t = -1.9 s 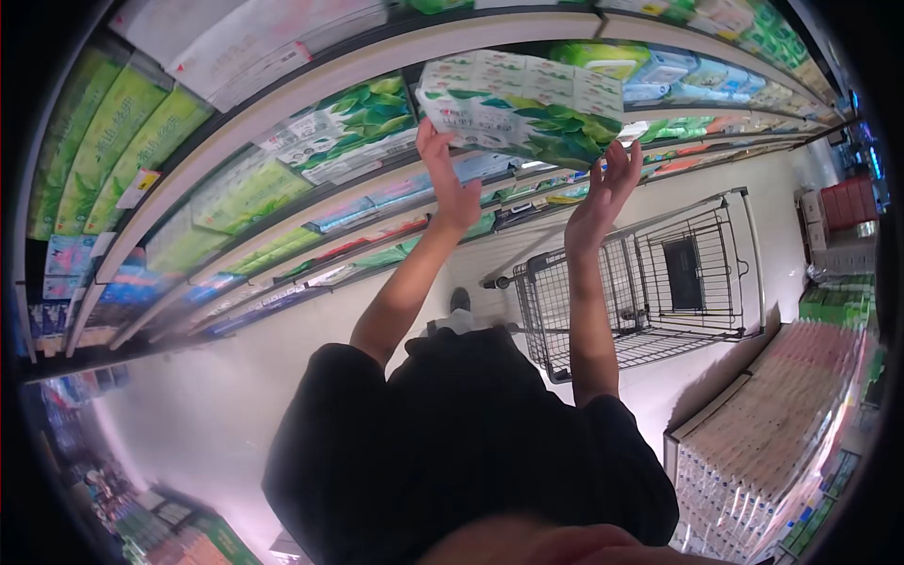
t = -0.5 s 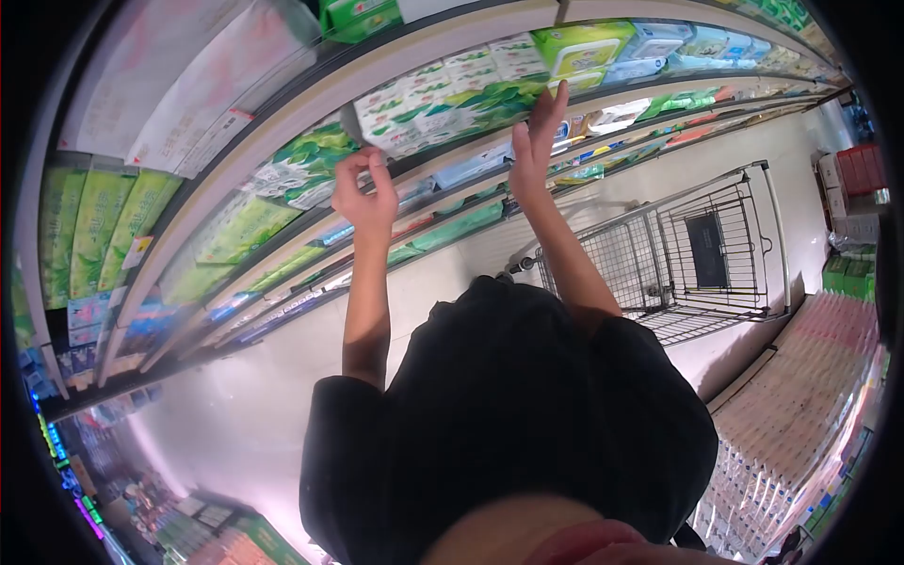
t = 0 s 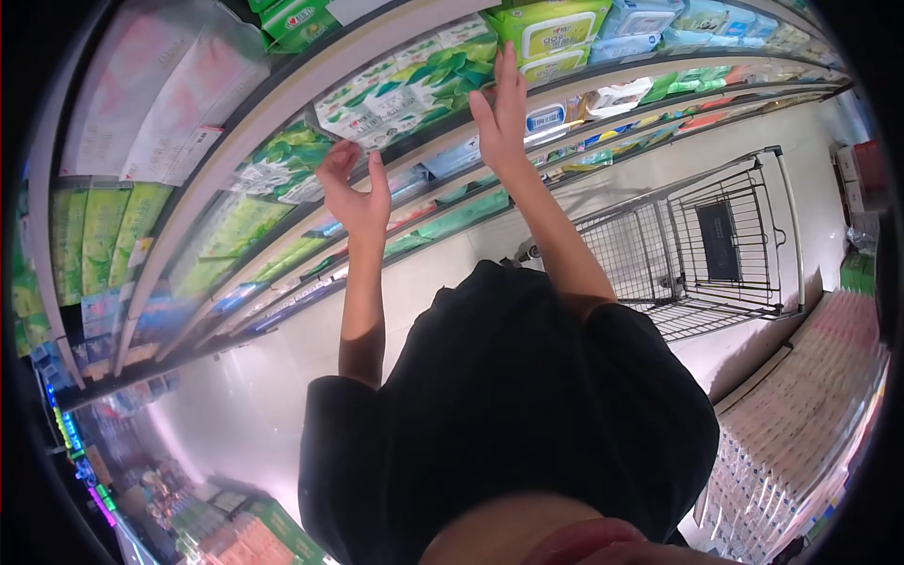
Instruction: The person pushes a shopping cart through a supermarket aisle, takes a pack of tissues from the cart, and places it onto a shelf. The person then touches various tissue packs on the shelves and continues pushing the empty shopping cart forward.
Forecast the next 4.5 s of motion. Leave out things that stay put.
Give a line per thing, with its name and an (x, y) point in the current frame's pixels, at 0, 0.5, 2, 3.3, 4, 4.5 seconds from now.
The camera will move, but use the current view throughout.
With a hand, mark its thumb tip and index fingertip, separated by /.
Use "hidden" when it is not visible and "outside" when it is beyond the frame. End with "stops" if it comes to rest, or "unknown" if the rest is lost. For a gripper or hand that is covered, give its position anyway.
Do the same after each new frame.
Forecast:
left hand: (376, 154)/(347, 154) (408, 147)/(365, 126) (255, 205)/(223, 203) (266, 207)/(237, 204) (199, 182)/(200, 164) (196, 174)/(203, 163)
right hand: (470, 94)/(514, 49) (451, 114)/(489, 61) (341, 181)/(341, 149) (324, 197)/(323, 170) (356, 158)/(359, 140) (358, 162)/(359, 141)

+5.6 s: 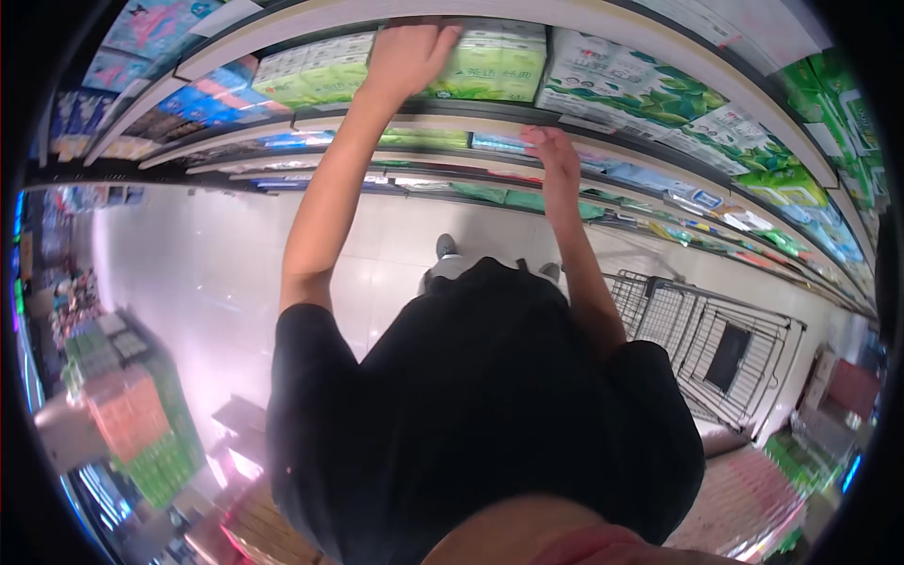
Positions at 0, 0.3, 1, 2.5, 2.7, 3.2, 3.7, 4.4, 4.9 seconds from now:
left hand: (452, 27)/(437, 17) (464, 37)/(451, 25) (372, 35)/(371, 22) (176, 119)/(165, 113) (178, 120)/(168, 116) (180, 128)/(164, 124) (177, 122)/(163, 115) (185, 113)/(167, 111) (184, 111)/(167, 112)
right hand: (538, 134)/(527, 133) (504, 131)/(496, 130) (488, 117)/(475, 118) (219, 91)/(245, 50) (211, 95)/(243, 52) (200, 90)/(232, 56) (215, 93)/(225, 63) (224, 87)/(222, 61) (223, 91)/(222, 61)

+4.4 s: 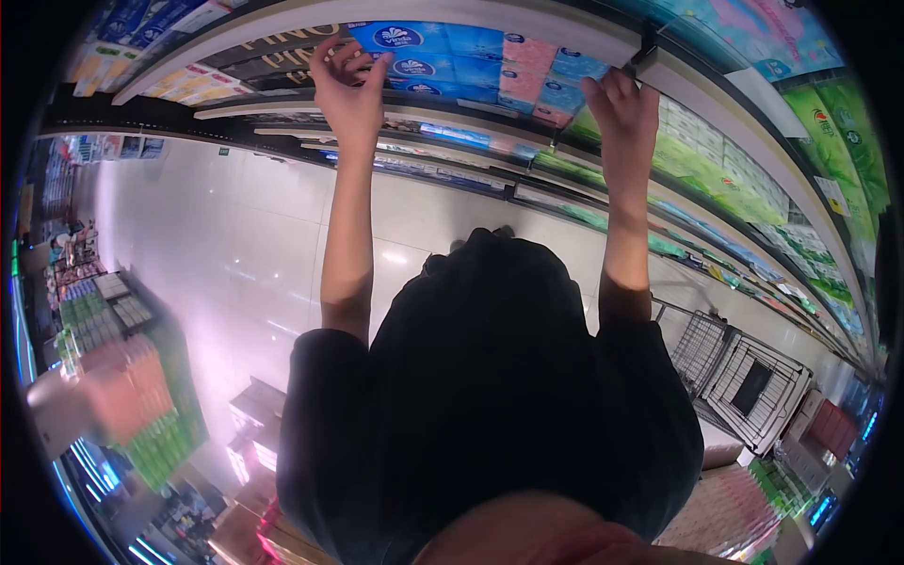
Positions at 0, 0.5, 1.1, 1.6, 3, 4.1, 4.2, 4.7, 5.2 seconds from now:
left hand: (392, 56)/(342, 39) (389, 52)/(339, 40) (384, 63)/(347, 53) (252, 140)/(244, 135) (208, 107)/(202, 99) (228, 119)/(224, 105) (237, 125)/(237, 111) (372, 107)/(371, 80) (501, 179)/(514, 171)
right hand: (584, 86)/(615, 55) (586, 92)/(619, 56) (625, 101)/(641, 83) (385, 92)/(390, 86) (225, 108)/(226, 98) (269, 122)/(273, 114) (297, 121)/(301, 113) (500, 219)/(505, 208) (652, 248)/(654, 241)

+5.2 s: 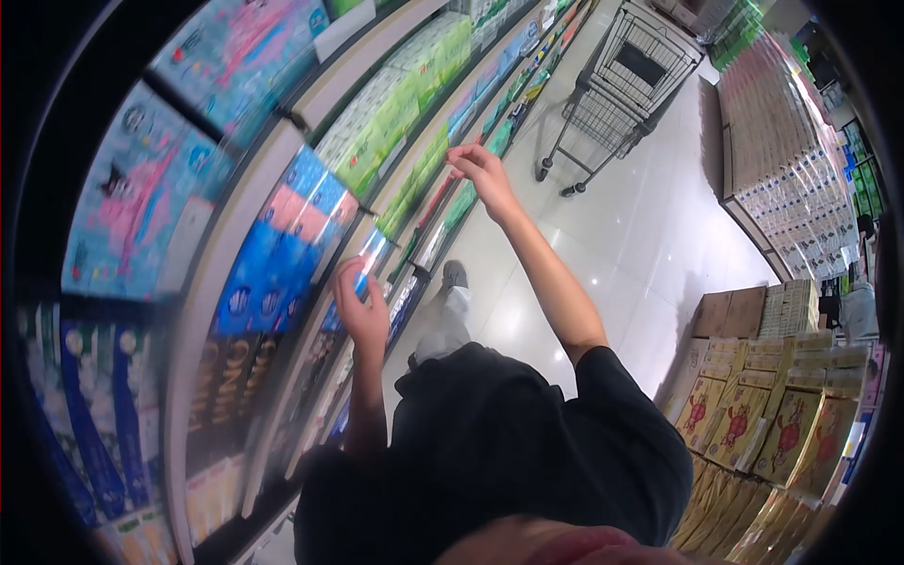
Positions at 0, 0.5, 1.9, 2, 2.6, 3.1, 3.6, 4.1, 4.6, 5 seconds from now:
metal wire shopping cart: (621, 92) (621, 92) (628, 80) (630, 82) (638, 70) (654, 50) (653, 46) (658, 42) (660, 36) (657, 30)
left hand: (369, 279)/(363, 266) (458, 68)/(453, 53) (600, 81)/(578, 67) (597, 89)/(578, 72) (616, 71)/(599, 56) (626, 52)/(612, 43) (598, 37)/(590, 30) outside (627, 2)/outside (655, 18)/(652, 11)
right hand: (455, 160)/(451, 156) (527, 45)/(525, 45) (652, 123)/(658, 146) (656, 124)/(658, 150) (670, 108)/(681, 124) (671, 78)/(675, 69) (673, 64)/(675, 58) (669, 59)/(675, 56) (667, 52)/(675, 49) (666, 47)/(668, 45)

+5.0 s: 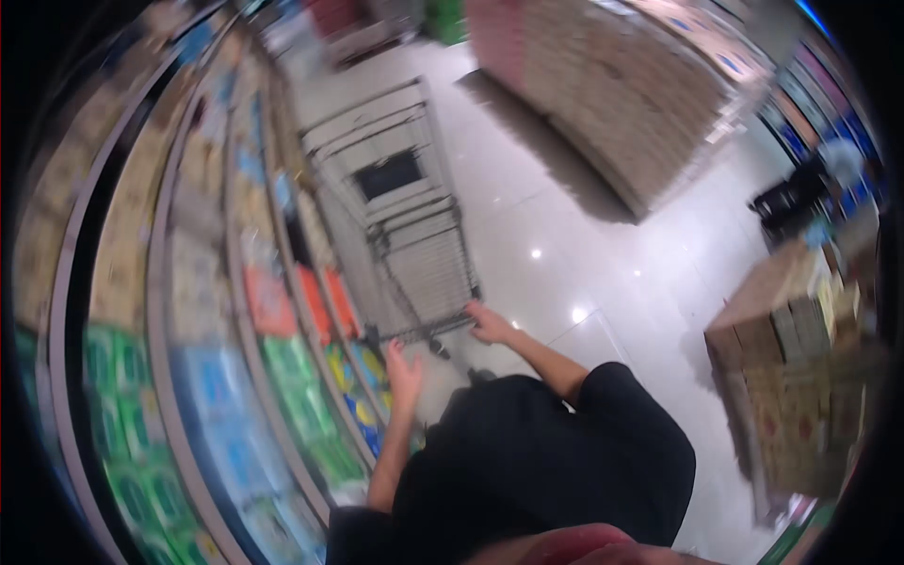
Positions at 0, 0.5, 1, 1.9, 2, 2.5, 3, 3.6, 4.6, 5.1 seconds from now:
metal wire shopping cart: (398, 219) (410, 203) (398, 196) (409, 196) (408, 194) (407, 185) (400, 179) (389, 171) (361, 168) (349, 149)
left hand: (417, 357)/(394, 340) (428, 322)/(419, 288) (421, 310)/(420, 293) (438, 313)/(435, 295) (439, 311)/(436, 294) (447, 296)/(443, 290) (435, 288)/(432, 280) (426, 266)/(417, 262) (394, 249)/(387, 243) (380, 229)/(374, 225)
right hand: (471, 331)/(465, 308) (570, 418)/(569, 423) (500, 439)/(500, 441) (526, 401)/(526, 404) (538, 385)/(537, 389) (575, 341)/(575, 346) (573, 352)/(575, 357) (579, 352)/(579, 357) (572, 332)/(573, 338) (528, 308)/(529, 313)

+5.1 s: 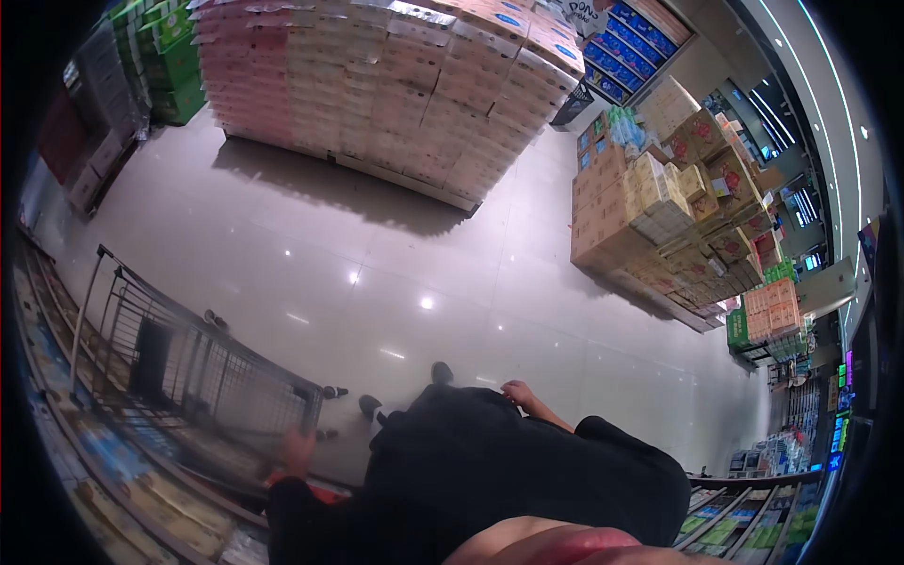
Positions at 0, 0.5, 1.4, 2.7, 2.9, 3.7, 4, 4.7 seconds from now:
metal wire shopping cart: (195, 367) (169, 361) (117, 323) (90, 321) (91, 318) (74, 292) (54, 271) (51, 279)
left hand: (312, 431)/(298, 429) (271, 422)/(259, 421) (187, 381)/(189, 388) (140, 370)/(144, 382) (142, 368)/(146, 379) (79, 280)/(81, 283) (53, 235)/(50, 235) (66, 236)/(64, 245)
right hand: (500, 387)/(499, 388) (476, 416)/(479, 416) (395, 338)/(397, 339) (318, 282)/(320, 280) (286, 271)/(291, 270) (141, 193)/(145, 195) (57, 196)/(56, 198) unknown

